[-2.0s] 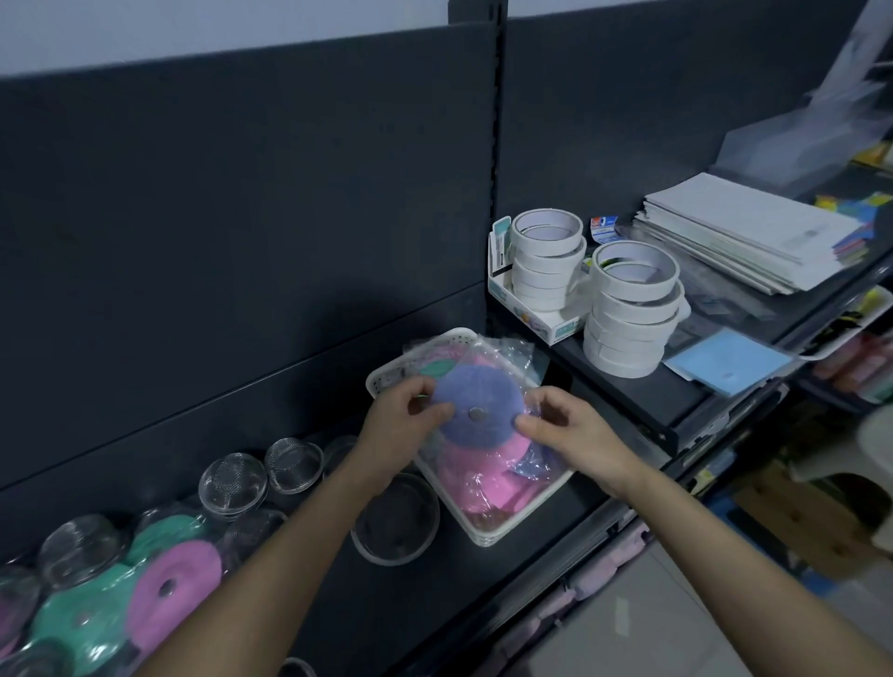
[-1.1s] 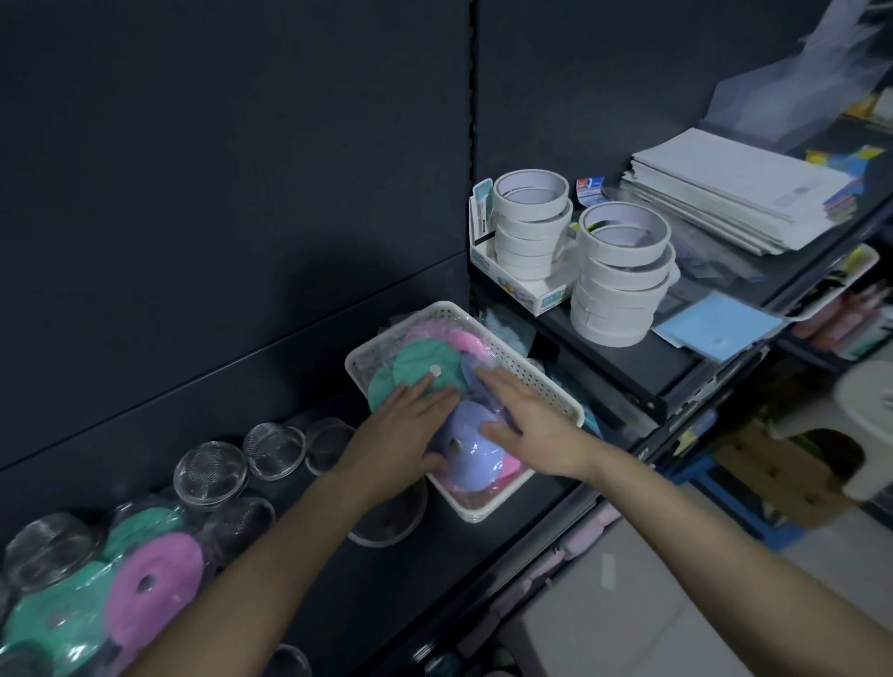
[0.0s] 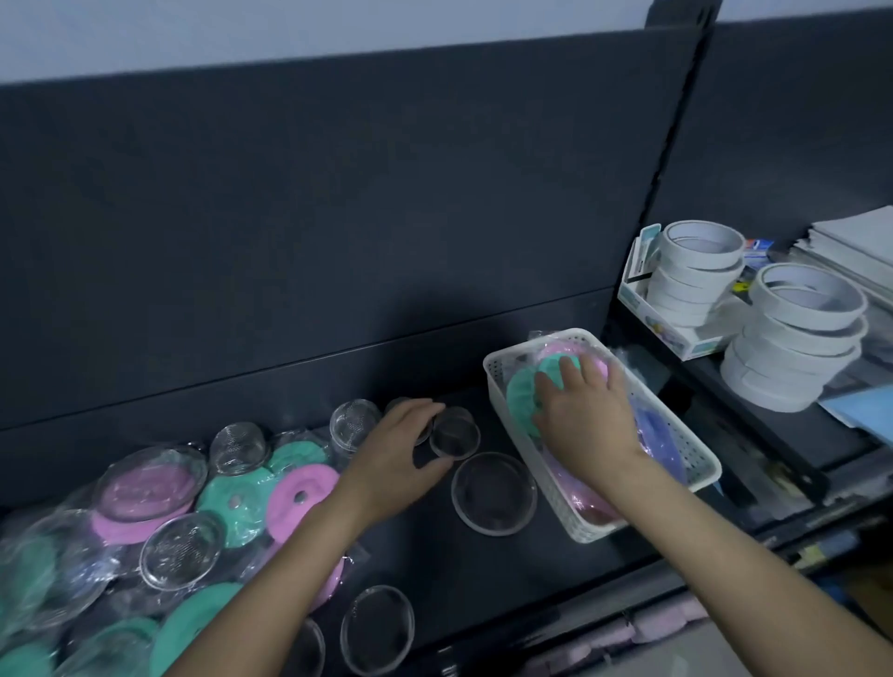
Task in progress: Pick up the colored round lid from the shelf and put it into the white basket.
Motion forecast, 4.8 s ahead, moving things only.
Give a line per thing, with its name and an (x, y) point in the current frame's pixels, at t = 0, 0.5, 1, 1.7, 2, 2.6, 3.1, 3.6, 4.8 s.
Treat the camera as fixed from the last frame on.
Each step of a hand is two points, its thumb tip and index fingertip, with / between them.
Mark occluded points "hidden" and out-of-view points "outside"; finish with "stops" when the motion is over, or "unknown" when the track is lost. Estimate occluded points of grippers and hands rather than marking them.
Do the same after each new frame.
green round lid: (195, 628) (195, 628) (195, 628) (226, 632) (212, 617) (53, 645) (46, 658) (47, 661) (40, 593)
green round lid: hidden hidden outside outside outside outside outside outside (68, 599)
pink round lid: (303, 500) (303, 500) (303, 500) (303, 500) (303, 500) (298, 482) (267, 471) (298, 549) (312, 426)
pink round lid: (318, 578) (318, 578) (318, 578) (318, 578) (318, 578) (318, 578) (318, 578) (300, 569) (300, 443)
left hand: (454, 458)/(445, 402) (451, 461)/(444, 406) (312, 523)/(297, 475) (218, 653)/(199, 560) (202, 623)/(180, 564) outside outside (22, 652)/outside (6, 604)/outside
right hand: (544, 422)/(552, 385) (527, 404)/(535, 386) (365, 508)/(368, 511) (304, 610)/(261, 522) (283, 564)/(276, 513) (291, 507)/(277, 443) (249, 457)/(261, 461) (267, 569)/(303, 497) (281, 428)/(318, 407)

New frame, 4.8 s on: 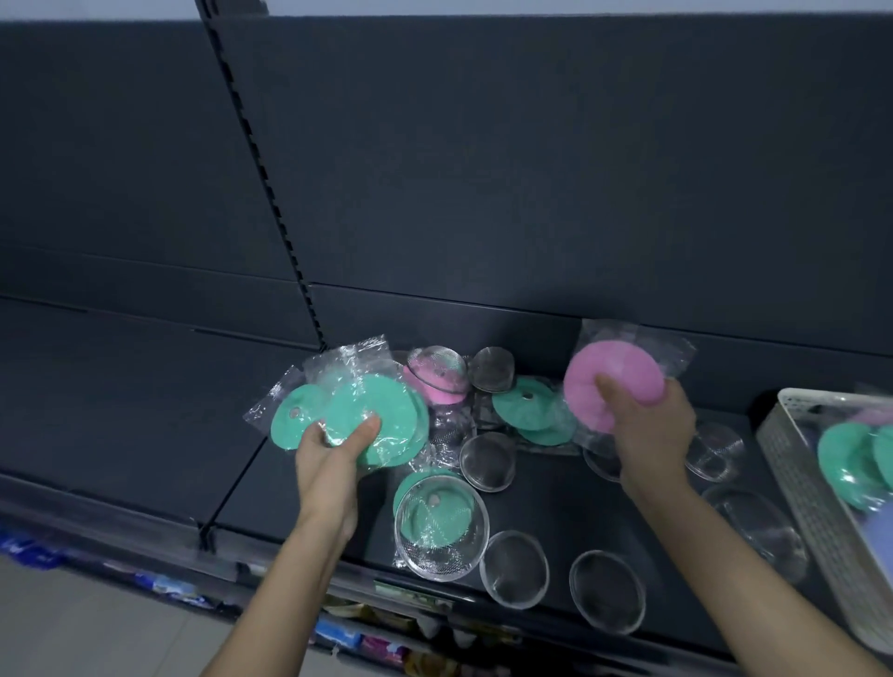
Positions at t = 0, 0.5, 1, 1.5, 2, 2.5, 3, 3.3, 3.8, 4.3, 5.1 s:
white plastic basket: (833, 510) (833, 510) (833, 510) (833, 510) (866, 548) (752, 521) (772, 524) (765, 504) stops
green round lid: (370, 416) (534, 380) (733, 383) (854, 401) (864, 412) (763, 388) (794, 385) outside outside (842, 470) hidden
green round lid: (398, 430) (547, 417) (715, 424) (819, 444) (829, 455) (732, 434) (757, 433) (850, 480) (853, 496) (809, 493) hidden
pink round lid: (614, 384) (639, 397) (852, 422) outside (878, 444) (786, 430) (803, 430) (795, 426) (782, 420) (770, 413) (770, 413)
pink round lid: (606, 394) (632, 408) (837, 437) outside (869, 473) (769, 458) (790, 456) hidden hidden hidden hidden
left hand: (382, 414)/(353, 412) (546, 391)/(504, 372) (714, 378)/(674, 365) (816, 394)/(764, 373) (827, 403)/(778, 386) (732, 380)/(694, 373) (755, 376)/(719, 368) (874, 411)/(796, 348) (865, 406)/outside (809, 410)/(805, 398) (766, 427)/(706, 383)
right hand: (599, 373)/(632, 369) (637, 388)/(647, 375) (862, 395)/outside outside outside (814, 426)/(815, 452) (847, 431)/(838, 448) outside (862, 458)/(848, 424) (835, 429)/(829, 438) (775, 408)/(769, 376)

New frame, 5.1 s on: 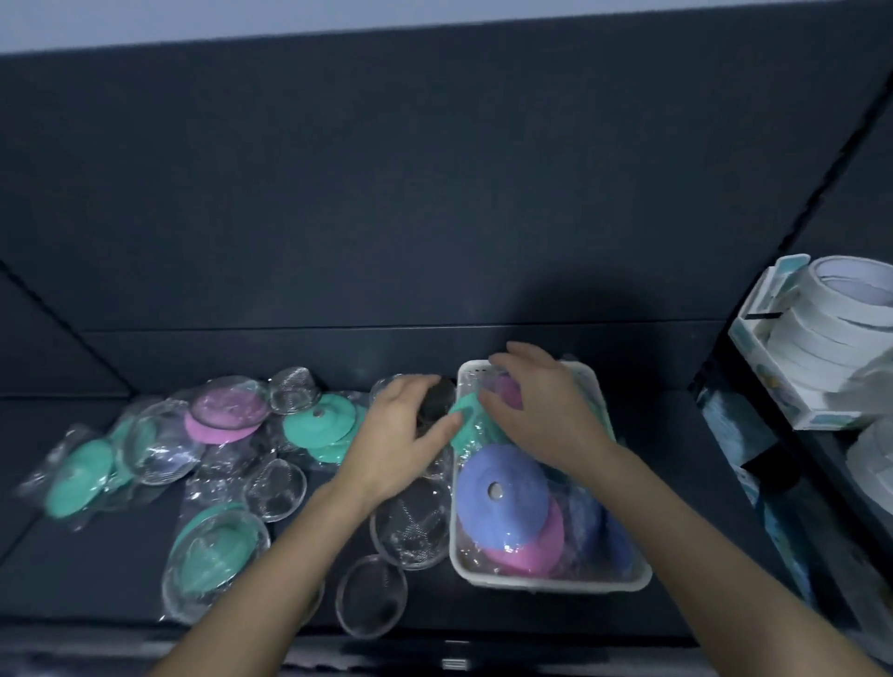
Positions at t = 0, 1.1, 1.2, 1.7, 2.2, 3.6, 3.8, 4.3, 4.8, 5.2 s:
green round lids in wrappers: (80, 477) outside (24, 457) (51, 468) (44, 448) (73, 383) (130, 379) (360, 374) (466, 374) (487, 385)
pair of green round lids: (325, 426) (311, 423) (316, 424) (316, 417) (315, 397) (309, 363) (358, 348) (562, 324) (571, 377) (563, 398)
left hand: (464, 413)/(441, 376) (115, 464)/(111, 429) (86, 471)/(92, 434) (114, 471)/(75, 441) (92, 440)/(99, 447) (150, 387)/(117, 376) (210, 378)/(169, 363) (399, 365)/(366, 340) (480, 361)/(423, 327) (490, 367)/(482, 362)
right hand: (483, 392)/(493, 361) (308, 455)/(308, 411) (317, 459)/(313, 409) (313, 445)/(313, 392) (326, 406)/(322, 392) (295, 376)/(290, 352) (346, 369)/(338, 338) (579, 358)/(573, 316) (592, 394)/(575, 362) (563, 391)/(564, 369)

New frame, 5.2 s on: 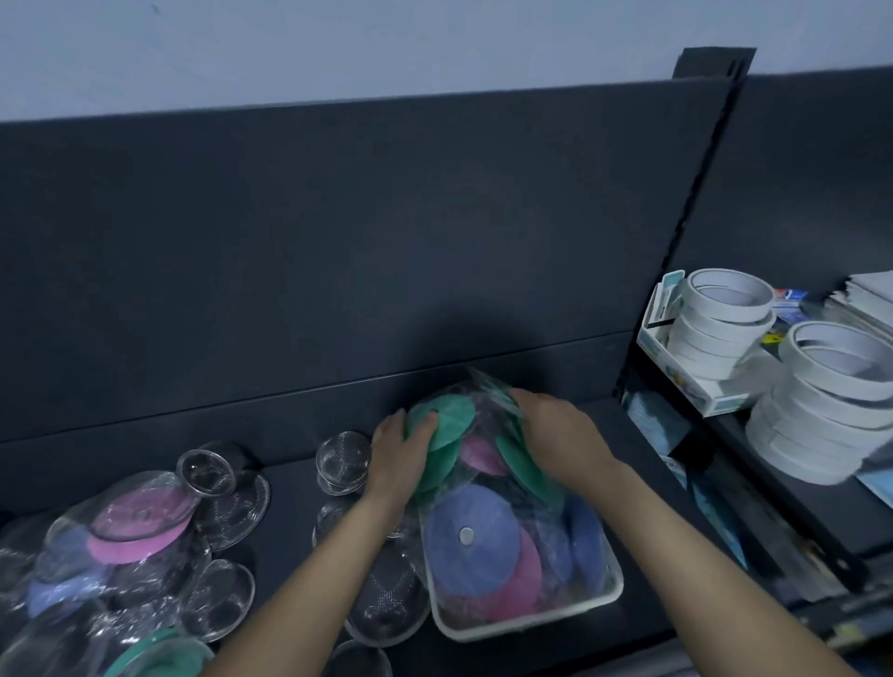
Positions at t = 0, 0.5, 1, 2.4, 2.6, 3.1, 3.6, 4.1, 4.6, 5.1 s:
green round lids in wrappers: (440, 430) (449, 446) (434, 437) (421, 447) stops
pair of green round lids: (509, 426) (519, 443) (524, 434) (531, 395) stops
small blue round lid: (66, 572) (66, 572) (66, 572) (66, 572) (66, 572) (66, 572) (66, 572) (72, 564) (64, 571) outside
pink round lid: (139, 523) (139, 523) (139, 523) (139, 523) (139, 523) (139, 523) (134, 511) (211, 479) (153, 509) (117, 483)
left hand: (439, 410)/(428, 405) (456, 411)/(442, 421) (443, 389)/(428, 398) (381, 444)/(368, 406) (299, 476)/(287, 433) (70, 560)/(75, 527) (25, 566)/(18, 569) (79, 578)/(52, 521) (72, 564)/(11, 564) outside
right hand: (511, 420)/(507, 399) (513, 412)/(510, 411) (493, 392)/(504, 389) (429, 425)/(435, 390) (366, 459)/(366, 428) (194, 546)/(201, 517) (75, 605)/(86, 544) (219, 493)/(215, 497) (148, 522)/(149, 537) (106, 486)/(107, 493)

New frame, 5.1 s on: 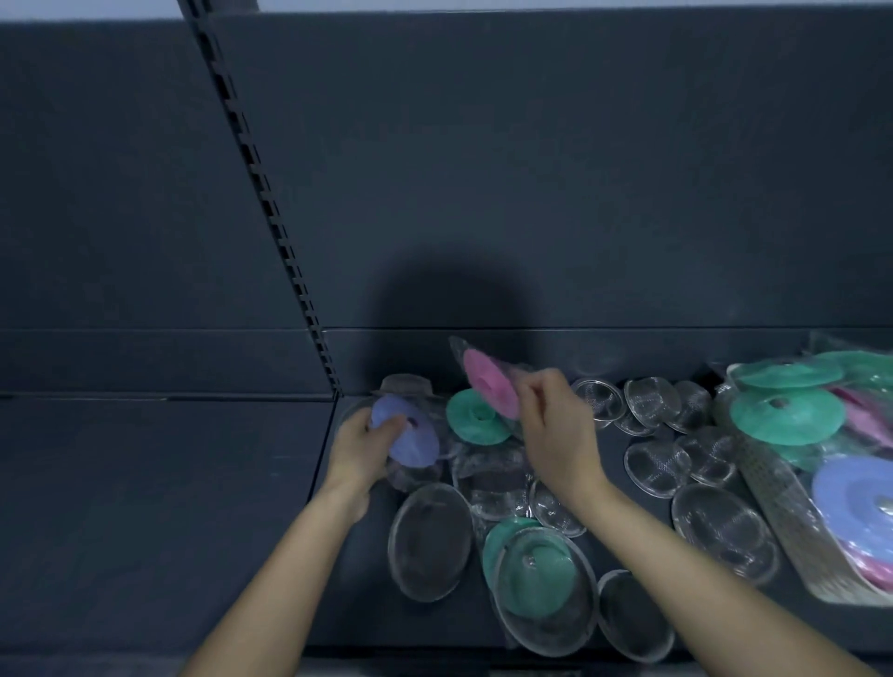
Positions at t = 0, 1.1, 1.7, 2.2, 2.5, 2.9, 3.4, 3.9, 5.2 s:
small blue round lid: (405, 430) (297, 401) (379, 407) (405, 428) (371, 452) (342, 485) (346, 485) (349, 474) (673, 374)
pink round lid: (491, 382) (328, 430) (407, 446) (431, 464) (406, 472) (380, 499) (384, 499) (386, 490) (725, 427)
green round lid: (479, 416) (476, 376) (457, 414) (474, 452) (445, 462) (419, 485) (424, 485) (423, 474) (833, 371)
green round lid: (529, 568) (529, 568) (529, 568) (529, 568) (529, 568) (529, 568) (523, 559) (558, 457) outside
large clear round dish: (546, 590) (546, 590) (546, 590) (546, 590) (541, 588) (553, 509) (592, 466) stops
left hand: (402, 418)/(405, 424) (329, 426)/(311, 413) (397, 427)/(390, 409) (446, 457)/(434, 432) (418, 470)/(398, 454) (394, 495)/(368, 483) (401, 493)/(373, 485) (402, 482)/(372, 471) (695, 398)/(689, 386)
right hand: (525, 382)/(520, 389) (500, 380)/(500, 391) (482, 416)/(475, 410) (509, 468)/(522, 459) (527, 633)/(527, 525) (550, 548)/(551, 465) (509, 577)/(544, 514) (541, 464)/(561, 442) (888, 392)/outside

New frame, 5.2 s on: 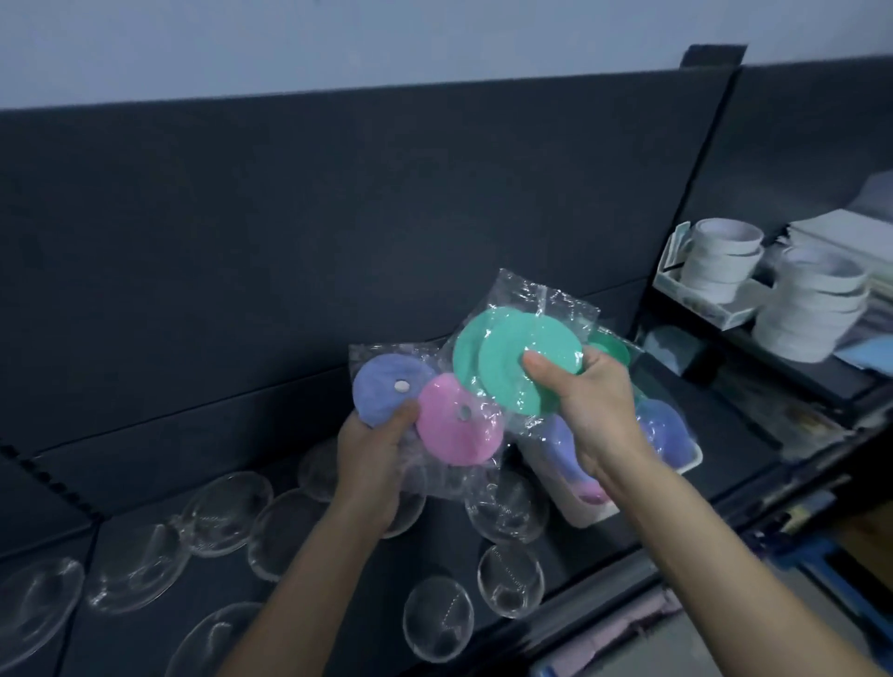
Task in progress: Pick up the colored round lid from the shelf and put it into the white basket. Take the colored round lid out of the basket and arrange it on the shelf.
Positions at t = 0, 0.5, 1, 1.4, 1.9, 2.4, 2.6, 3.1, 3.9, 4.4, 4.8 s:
white plastic basket: (614, 454) (614, 454) (592, 438) (592, 439) (598, 437) (591, 426) (582, 426) (539, 444) outside outside outside
small blue round lid: (393, 389) (504, 366) (527, 376) (535, 368) (538, 369) (532, 349) (521, 354) (464, 380) outside hidden hidden
pink round lid: (459, 419) (562, 395) (575, 400) (583, 400) (586, 400) (584, 386) (572, 390) (525, 415) outside outside outside
green round lid: (491, 353) (600, 348) (580, 357) (578, 358) (583, 356) (578, 338) (566, 341) (512, 358) (139, 618) outside hidden
green round lid: (530, 363) (644, 343) (629, 358) (628, 360) (634, 357) (636, 341) (625, 342) (576, 358) (241, 617) outside outside
left hand: (416, 404)/(414, 395) (529, 377)/(498, 377) (542, 386)/(524, 382) (548, 380)/(533, 375) (556, 379)/(535, 375) (557, 362)/(531, 358) (547, 366)/(520, 364) (495, 395)/(467, 392) outside unknown
right hand: (521, 359)/(530, 353) (624, 334)/(628, 335) (617, 357)/(604, 354) (616, 355)/(605, 351) (621, 351)/(612, 351) (621, 338)/(612, 335) (612, 339)/(600, 335) (561, 352)/(549, 347) (240, 585)/(242, 546) outside outside

